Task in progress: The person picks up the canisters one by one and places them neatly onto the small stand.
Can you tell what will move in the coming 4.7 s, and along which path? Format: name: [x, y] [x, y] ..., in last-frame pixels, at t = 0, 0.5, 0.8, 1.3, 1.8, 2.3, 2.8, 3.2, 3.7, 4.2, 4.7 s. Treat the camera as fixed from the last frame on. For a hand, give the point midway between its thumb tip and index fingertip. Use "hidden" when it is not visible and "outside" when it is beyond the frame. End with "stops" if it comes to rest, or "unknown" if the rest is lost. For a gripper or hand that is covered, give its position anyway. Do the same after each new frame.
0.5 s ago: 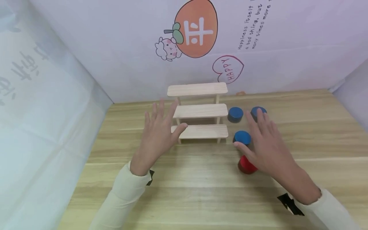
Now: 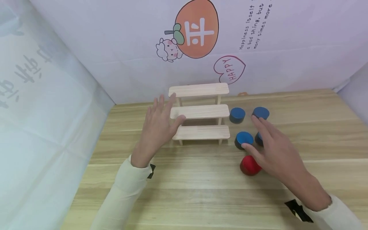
left hand: [184, 105] [182, 101] [182, 99] [179, 95] [177, 92] [176, 90] [177, 88] [175, 88] [175, 87] [176, 89] [176, 90]
right hand: [251, 132] [255, 135] [259, 137] [267, 144] [275, 150] [281, 152] [283, 155] [285, 155] [285, 159] stops

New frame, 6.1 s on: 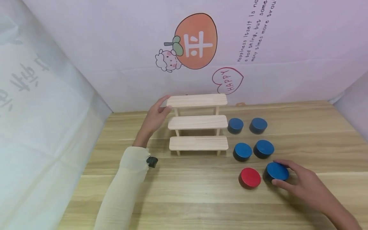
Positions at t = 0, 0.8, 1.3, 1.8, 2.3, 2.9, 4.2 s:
blue round canister: [277, 173] [272, 160] [264, 150] [255, 144] [248, 137] [237, 130] [204, 104]
right hand: [277, 169] [274, 155] [266, 148] [256, 141] [248, 136] [238, 128] [206, 101]

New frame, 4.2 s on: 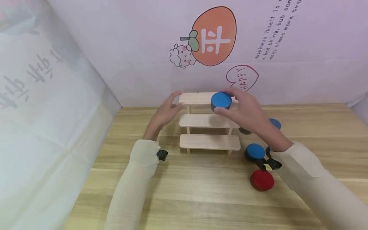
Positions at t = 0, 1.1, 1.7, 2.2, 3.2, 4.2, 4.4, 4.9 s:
blue round canister: [221, 102] [200, 93] [193, 92] stops
right hand: [222, 99] [201, 92] [193, 90] [193, 90] [192, 91] [199, 90] [203, 92] [215, 95]

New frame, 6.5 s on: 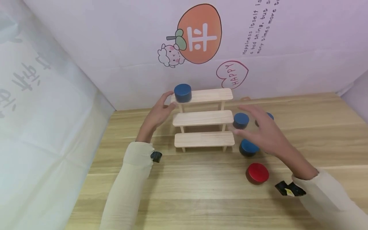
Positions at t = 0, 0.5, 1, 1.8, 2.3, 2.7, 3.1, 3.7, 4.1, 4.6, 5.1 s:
right hand: [239, 119] [248, 130] [257, 140] [269, 149] [279, 154] [278, 161] [275, 169] [271, 171] [267, 171] [260, 171] [258, 173]

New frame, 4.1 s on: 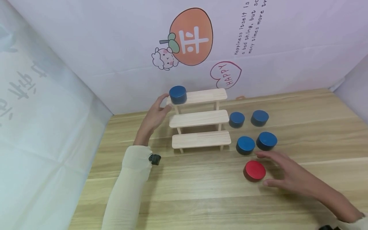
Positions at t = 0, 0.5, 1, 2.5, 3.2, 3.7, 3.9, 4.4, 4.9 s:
red round canister: [254, 171] [254, 171] [254, 171] [252, 171] [249, 164] [245, 154] [241, 149] [234, 135] [228, 121]
right hand: [262, 168] [256, 169] [254, 170] [252, 171] [248, 165] [244, 155] [240, 150] [232, 136] [227, 120]

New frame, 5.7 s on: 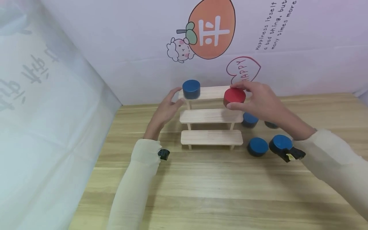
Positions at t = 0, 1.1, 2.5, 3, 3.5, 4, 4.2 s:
red round canister: [235, 98] [228, 86] stops
right hand: [233, 97] [227, 85] [242, 86] [259, 91] [268, 101] [277, 110] [279, 114]

